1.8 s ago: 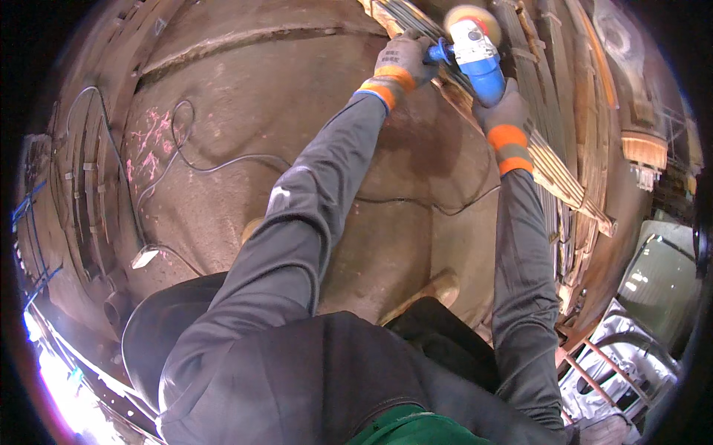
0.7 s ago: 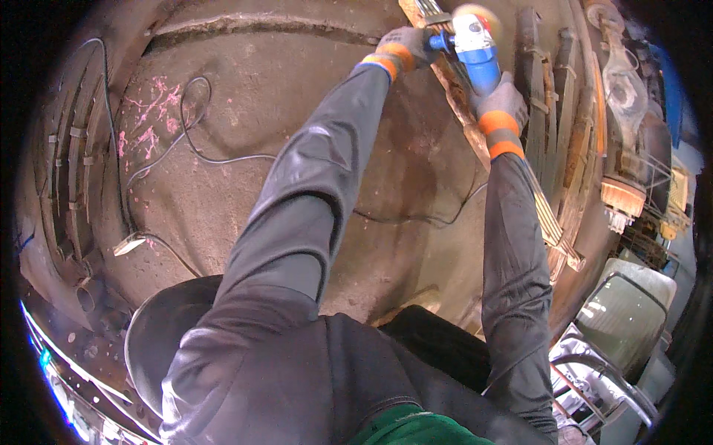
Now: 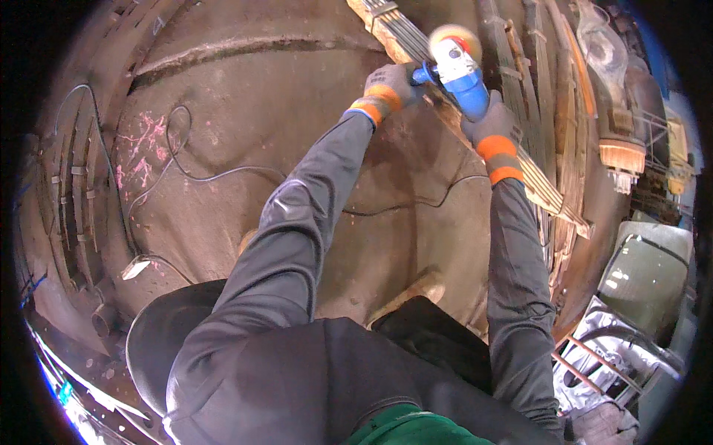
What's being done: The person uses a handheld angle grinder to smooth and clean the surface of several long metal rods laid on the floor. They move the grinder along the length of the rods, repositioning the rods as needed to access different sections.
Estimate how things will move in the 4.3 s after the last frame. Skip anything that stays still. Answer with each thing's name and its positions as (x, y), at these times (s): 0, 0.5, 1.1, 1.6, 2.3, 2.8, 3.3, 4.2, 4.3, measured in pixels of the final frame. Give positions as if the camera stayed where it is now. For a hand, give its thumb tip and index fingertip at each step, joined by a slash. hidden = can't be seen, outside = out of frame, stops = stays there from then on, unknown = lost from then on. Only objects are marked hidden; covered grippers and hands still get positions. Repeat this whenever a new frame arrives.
blue angle grinder with wire cup brush: (459, 72) (432, 31) (414, 27) (426, 20) (448, 24) (447, 27) (413, 26) (498, 112) (473, 94)
left hand: (420, 88)/(417, 77) (382, 43)/(366, 36) (364, 40)/(349, 36) (372, 30)/(362, 28) (394, 25)/(387, 19) (397, 32)/(385, 27) (357, 40)/(345, 36) (454, 105)/(441, 96) (432, 92)/(417, 85)
right hand: (465, 119)/(486, 102) (432, 73)/(445, 65) (420, 71)/(430, 63) (424, 62)/(438, 58) (456, 67)/(466, 58) (452, 72)/(469, 63) (422, 68)/(436, 61) (480, 152)/(498, 141) (464, 140)/(485, 125)

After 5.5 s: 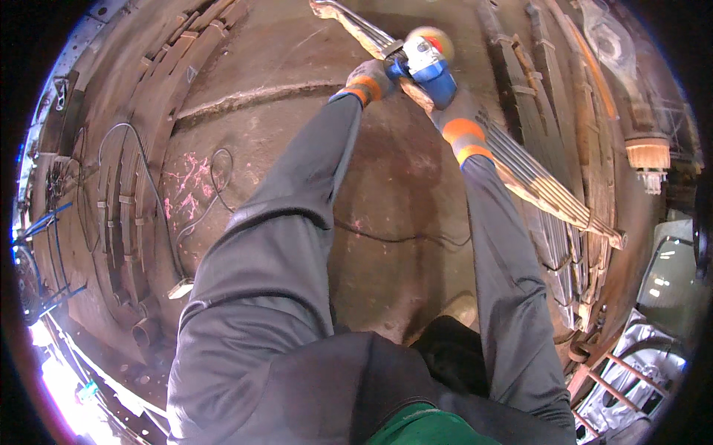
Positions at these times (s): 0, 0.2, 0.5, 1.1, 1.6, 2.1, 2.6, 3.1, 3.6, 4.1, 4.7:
blue angle grinder with wire cup brush: (428, 67) (417, 62) (414, 59) (448, 78) (498, 152) (543, 179) (546, 167) (540, 160) (569, 193) (544, 182) (542, 181)
left hand: (397, 78)/(389, 75) (386, 68)/(382, 68) (378, 68)/(372, 64) (416, 93)/(405, 92) (464, 160)/(465, 150) (513, 183)/(503, 169) (512, 166)/(507, 152) (505, 160)/(501, 145) (538, 185)/(534, 176) (518, 182)/(511, 168) (513, 185)/(500, 174)
right hand: (433, 110)/(450, 93) (424, 106)/(438, 88) (420, 100)/(432, 86) (461, 123)/(476, 102) (503, 194)/(515, 181) (528, 214)/(544, 203) (530, 204)/(546, 195) (527, 199)/(544, 188) (548, 221)/(565, 212) (529, 218)/(545, 209) (530, 216)/(544, 206)

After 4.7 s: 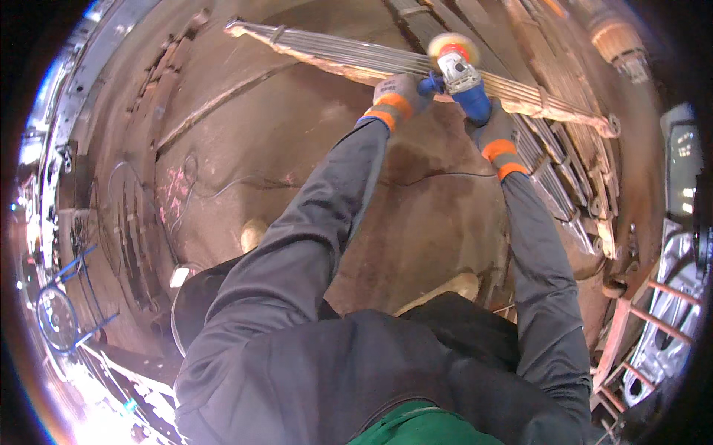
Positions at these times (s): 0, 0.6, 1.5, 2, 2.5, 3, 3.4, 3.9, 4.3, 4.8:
blue angle grinder with wire cup brush: (462, 79) (505, 99) (430, 85) (520, 160) (520, 111) (532, 150) (523, 160) (479, 72) (451, 99) (433, 92)
left hand: (429, 95)/(417, 91) (473, 108)/(459, 99) (408, 100)/(395, 101) (486, 165)/(476, 150) (494, 123)/(483, 108) (491, 158)/(483, 150) (487, 174)/(479, 166) (435, 53)/(428, 47) (414, 72)/(411, 69) (393, 73)/(391, 67)
right hand: (466, 119)/(480, 105) (503, 139)/(522, 121) (445, 124)/(461, 105) (516, 189)/(531, 172) (520, 153)/(540, 136) (520, 185)/(542, 168) (524, 181)/(534, 168) (448, 102)/(470, 99) (433, 117)/(434, 111) (394, 113)/(416, 109)

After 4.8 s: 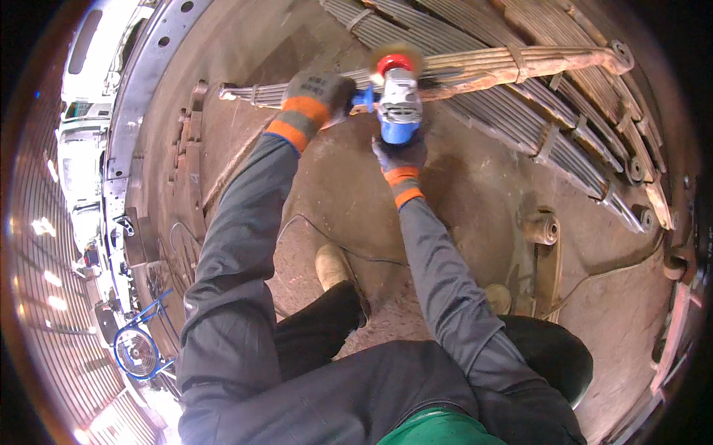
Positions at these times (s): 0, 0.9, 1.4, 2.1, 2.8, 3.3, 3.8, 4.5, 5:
blue angle grinder with wire cup brush: (399, 100) (364, 110) (377, 108) (410, 105) (392, 106) (398, 95) (411, 89) (431, 86) (443, 82)
left hand: (343, 102)/(342, 95) (319, 119)/(316, 111) (330, 113)/(330, 105) (356, 105)/(354, 97) (346, 107)/(338, 99) (353, 96)/(345, 86) (367, 89)/(360, 79) (388, 84)/(380, 72) (406, 77)/(399, 64)
right hand: (370, 135)/(396, 121) (353, 147)/(375, 131) (367, 144)/(385, 129) (398, 134)/(406, 124) (367, 143)/(390, 129) (377, 133)/(397, 120) (406, 115)/(410, 105) (422, 110)/(427, 100) (426, 109)/(438, 103)

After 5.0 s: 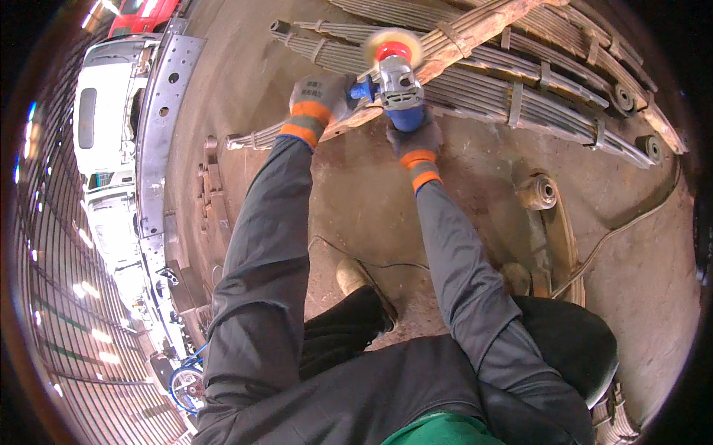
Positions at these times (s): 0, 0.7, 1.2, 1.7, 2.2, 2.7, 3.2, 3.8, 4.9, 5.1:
blue angle grinder with wire cup brush: (399, 86) (396, 77) (393, 80) (418, 64) (422, 64) (427, 66) (393, 75) (402, 71) (424, 55) (412, 59)
left hand: (357, 95)/(351, 85) (353, 90)/(347, 81) (349, 96)/(341, 85) (366, 73)/(364, 66) (367, 70)/(365, 64) (371, 72)/(366, 64) (353, 92)/(344, 81) (353, 86)/(349, 77) (361, 65)/(357, 58) (361, 72)/(360, 64)
right hand: (396, 115)/(408, 105) (390, 114)/(403, 102) (394, 112)/(401, 101) (407, 106)/(426, 90) (421, 94)/(425, 82) (415, 96)/(428, 80) (387, 111)/(404, 96) (389, 112)/(408, 97) (407, 93)/(426, 78) (405, 102)/(424, 84)

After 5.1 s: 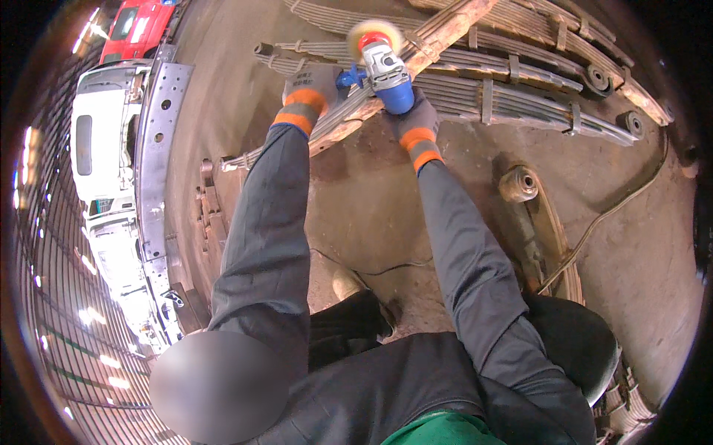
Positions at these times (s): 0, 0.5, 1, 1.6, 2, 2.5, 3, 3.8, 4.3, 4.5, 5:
blue angle grinder with wire cup brush: (385, 69) (390, 69) (337, 99) (367, 69) (377, 59) (381, 62) (351, 88) (348, 91) (344, 93) (326, 114) (345, 97)
left hand: (337, 86)/(335, 79) (335, 84)/(331, 80) (306, 120)/(303, 115) (327, 88)/(323, 83) (335, 76)/(328, 73) (331, 83)/(324, 77) (315, 113)/(311, 105) (325, 119)/(314, 113) (313, 120)/(308, 112) (304, 135)/(297, 132) (310, 121)/(308, 113)
right hand: (383, 111)/(400, 92) (383, 109)/(400, 91) (347, 138)/(363, 116) (370, 112)/(387, 94) (379, 101)/(400, 82) (379, 104)/(396, 85) (356, 129)/(369, 105) (366, 134)/(377, 106) (354, 136)/(369, 108) (345, 149)/(356, 126) (354, 138)/(368, 115)

